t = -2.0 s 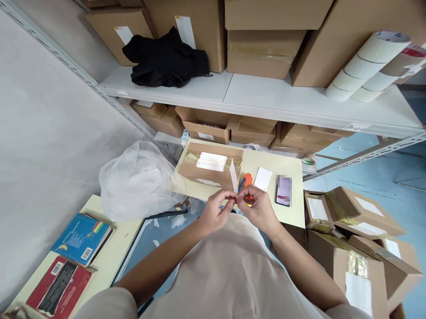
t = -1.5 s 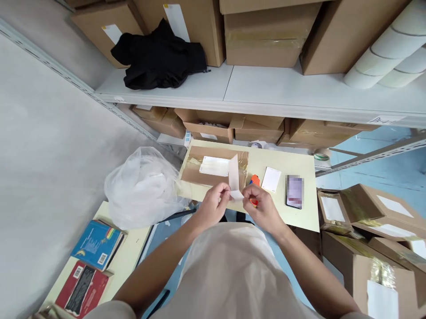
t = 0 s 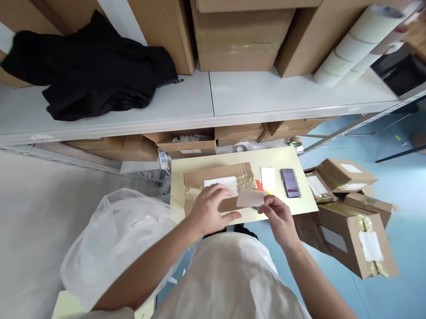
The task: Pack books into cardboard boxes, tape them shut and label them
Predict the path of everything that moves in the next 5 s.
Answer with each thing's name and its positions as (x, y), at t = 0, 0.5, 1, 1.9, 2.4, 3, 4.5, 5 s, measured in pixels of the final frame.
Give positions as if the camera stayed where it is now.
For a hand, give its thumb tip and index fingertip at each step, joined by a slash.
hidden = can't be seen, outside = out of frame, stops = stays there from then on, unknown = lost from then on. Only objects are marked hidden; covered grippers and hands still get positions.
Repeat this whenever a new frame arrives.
white adhesive label: (252, 198) (239, 190) (235, 205) (222, 186) (220, 187) (219, 186) (212, 186) (306, 193)
long taped cardboard box: (219, 186) (219, 186) (219, 186) (219, 186) (219, 186) (219, 186) (209, 188) (304, 191)
left hand: (235, 205)/(230, 192) (231, 211)/(226, 211) (222, 221)/(221, 223) (205, 194)/(199, 187) (210, 196)/(208, 188) (212, 191)/(202, 175) (186, 181)/(177, 179) (315, 187)/(300, 178)
right hand: (262, 204)/(264, 210) (279, 211)/(282, 196) (259, 209)/(261, 212) (234, 184)/(235, 184) (235, 191)/(236, 178) (225, 198)/(233, 178) (264, 185)/(270, 172) (418, 225)/(416, 214)

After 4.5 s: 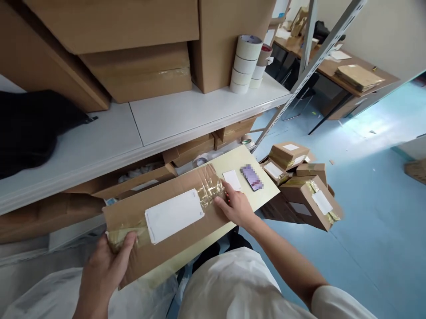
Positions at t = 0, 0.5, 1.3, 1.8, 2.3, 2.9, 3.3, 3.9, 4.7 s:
white adhesive label: (174, 215) (271, 180) (316, 165) stops
long taped cardboard box: (168, 222) (271, 179) (311, 166) stops
left hand: (127, 232)/(119, 232) (257, 179)/(247, 175) (244, 191)/(237, 183) (188, 269)/(183, 259) unknown
right hand: (214, 198)/(219, 181) (326, 179)/(325, 171) (290, 176)/(293, 163) (227, 219)/(221, 210) (190, 276)/(188, 277) outside unknown

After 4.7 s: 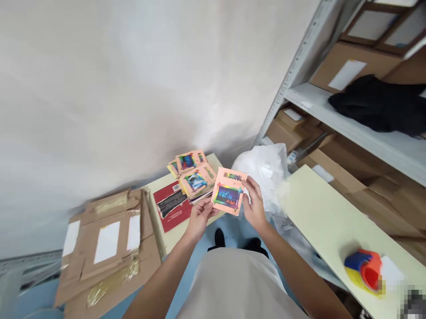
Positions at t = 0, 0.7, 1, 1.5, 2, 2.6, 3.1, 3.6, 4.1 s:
small peach picture book: (229, 191) (353, 243) (374, 245) (385, 246) (389, 230) (391, 228) (392, 235) (399, 243) (389, 236)
left hand: (214, 202)/(216, 199) (347, 240)/(332, 233) (375, 245)/(358, 240) (379, 236)/(362, 233) (389, 228)/(376, 224) (378, 220)/(366, 222) (379, 229)/(367, 227) (386, 242)/(370, 234) (377, 225)/(369, 229)
right hand: (246, 194)/(242, 182) (405, 251)/(383, 247) outside/(405, 244) outside/(422, 248) outside/(425, 230) outside/(425, 234) outside/(424, 235) outside outside/(410, 224)

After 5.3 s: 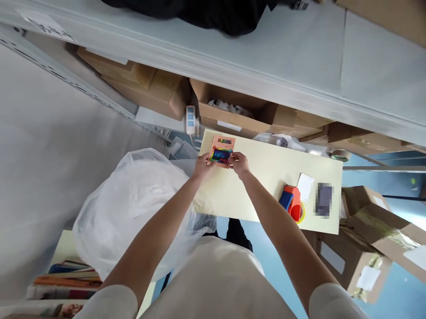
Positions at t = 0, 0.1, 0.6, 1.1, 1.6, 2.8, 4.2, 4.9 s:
right hand: (230, 158)/(229, 156) (226, 156)/(226, 153) (226, 154)/(227, 152) (244, 177)/(245, 172) (297, 211)/(307, 206) (300, 213)/(302, 204) (173, 223)/(168, 224) (305, 195)/(298, 190)

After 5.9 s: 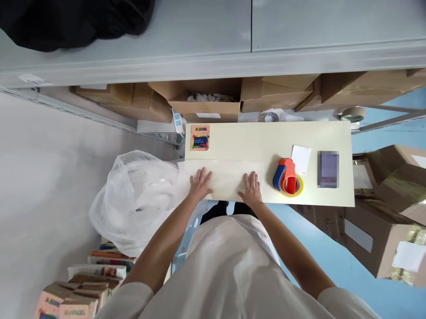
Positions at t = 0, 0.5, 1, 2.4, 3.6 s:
small peach picture book: (200, 137) (200, 137) (213, 144) (247, 179) (246, 176)
left hand: (212, 192)/(212, 174) (196, 149)/(191, 143) (206, 156)/(206, 150) (247, 195)/(245, 185) (235, 181)/(234, 176)
right hand: (239, 193)/(245, 175) (209, 152)/(211, 143) (225, 152)/(224, 149) unknown

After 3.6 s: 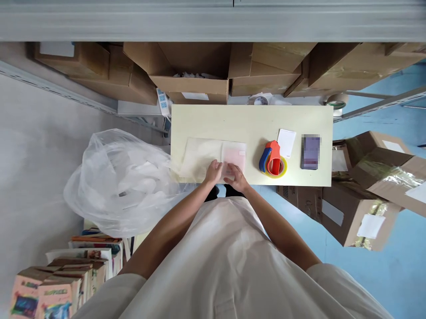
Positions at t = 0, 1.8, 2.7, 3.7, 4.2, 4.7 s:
small peach picture book: (234, 159) (229, 162) (215, 157) (184, 121) stops
white foam wrapping sheet: (214, 160) (223, 165) (215, 158) (185, 121) stops
left hand: (223, 163)/(221, 160) (224, 171)/(224, 172) (205, 163)/(206, 164) (180, 135)/(176, 135) (187, 209)/(188, 203) (136, 304)/(136, 295)
right hand: (225, 179)/(226, 165) (237, 176)/(241, 167) (222, 175)/(227, 164) (190, 143)/(194, 133) (204, 175)/(203, 173) (122, 269)/(122, 266)

